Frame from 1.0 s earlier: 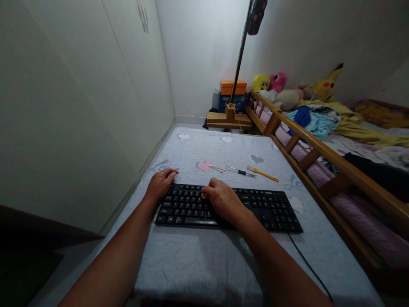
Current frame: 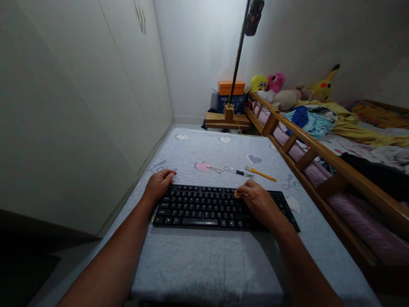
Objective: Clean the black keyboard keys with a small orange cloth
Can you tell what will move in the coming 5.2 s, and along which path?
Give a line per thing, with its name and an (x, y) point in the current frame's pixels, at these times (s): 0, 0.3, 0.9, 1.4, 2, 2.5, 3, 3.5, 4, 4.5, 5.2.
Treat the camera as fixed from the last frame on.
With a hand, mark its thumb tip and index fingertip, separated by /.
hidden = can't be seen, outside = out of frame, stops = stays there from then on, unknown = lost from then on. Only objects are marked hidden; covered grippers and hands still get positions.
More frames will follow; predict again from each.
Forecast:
small orange cloth: (237, 194) (242, 196) (255, 197) (249, 198) (259, 195) (260, 202) (256, 205) (248, 205) (197, 194) (214, 196) (244, 197)
right hand: (241, 194)/(236, 197) (246, 197)/(241, 199) (259, 197)/(253, 200) (255, 197)/(249, 200) (264, 196)/(259, 197) (263, 203)/(257, 203) (259, 205)/(252, 206) (251, 205)/(245, 207) (200, 194)/(197, 198) (218, 196)/(215, 200) (247, 196)/(243, 199)

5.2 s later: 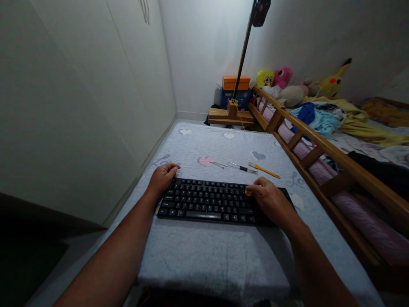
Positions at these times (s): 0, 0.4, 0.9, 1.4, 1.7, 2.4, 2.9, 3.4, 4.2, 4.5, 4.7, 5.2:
small orange cloth: (248, 192) (199, 192) (207, 196) (233, 198) (245, 199) (195, 199) (226, 203) (227, 203) (230, 202) (203, 204) (217, 203) (247, 205)
right hand: (251, 191)/(246, 194) (203, 192)/(200, 195) (209, 195)/(207, 200) (236, 196)/(235, 200) (248, 196)/(248, 201) (197, 198)/(195, 201) (231, 202)/(227, 208) unknown

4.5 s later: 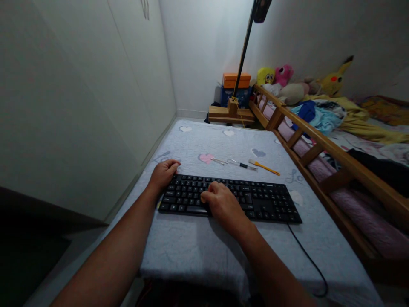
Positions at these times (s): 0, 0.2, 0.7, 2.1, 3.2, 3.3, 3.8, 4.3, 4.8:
small orange cloth: (203, 200) (217, 199) (247, 200) (242, 205) (230, 206) (222, 206) (241, 205) (225, 212) (246, 213)
right hand: (206, 200)/(204, 203) (220, 199)/(216, 202) (253, 200)/(245, 202) (248, 204)/(240, 207) (238, 205)/(230, 208) (230, 207)/(221, 209) (248, 207)/(239, 209) (233, 213)/(223, 217) (253, 213)/(244, 216)

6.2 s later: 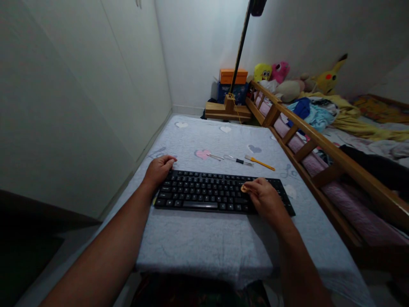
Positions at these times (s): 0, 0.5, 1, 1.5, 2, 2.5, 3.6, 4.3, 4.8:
small orange cloth: (244, 188) (250, 185) (252, 192) (256, 211) (254, 182) (260, 200) (260, 183) (270, 213) (267, 187)
right hand: (249, 191)/(242, 190) (253, 187)/(247, 186) (258, 194)/(250, 194) (263, 211)/(254, 212) (259, 184)/(252, 182) (264, 202)/(256, 202) (263, 185)/(258, 183) (276, 215)/(267, 214) (269, 188)/(264, 188)

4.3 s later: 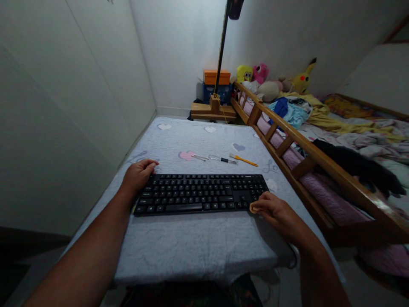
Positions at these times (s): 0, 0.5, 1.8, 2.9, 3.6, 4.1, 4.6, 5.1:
small orange cloth: (253, 208) (250, 183) (265, 201) (263, 204) (261, 187) (268, 204) (261, 177) (269, 195)
right hand: (258, 209)/(250, 209) (252, 184)/(247, 184) (267, 202)/(260, 201) (265, 204)/(259, 208) (263, 188)/(257, 188) (269, 204)/(264, 207) (262, 178)/(258, 179) (271, 196)/(266, 197)

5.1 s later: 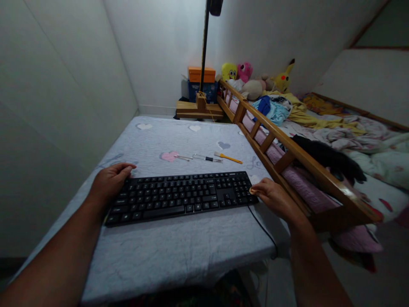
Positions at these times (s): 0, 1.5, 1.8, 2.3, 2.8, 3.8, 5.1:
small orange cloth: (252, 191) (248, 203) (244, 199) (252, 200) (257, 193) (257, 198) (257, 200)
right hand: (254, 192)/(249, 193) (252, 207)/(244, 206) (249, 202)/(241, 200) (256, 203)/(249, 201) (260, 193)/(254, 192) (260, 200)/(254, 200) (259, 200)/(254, 202)

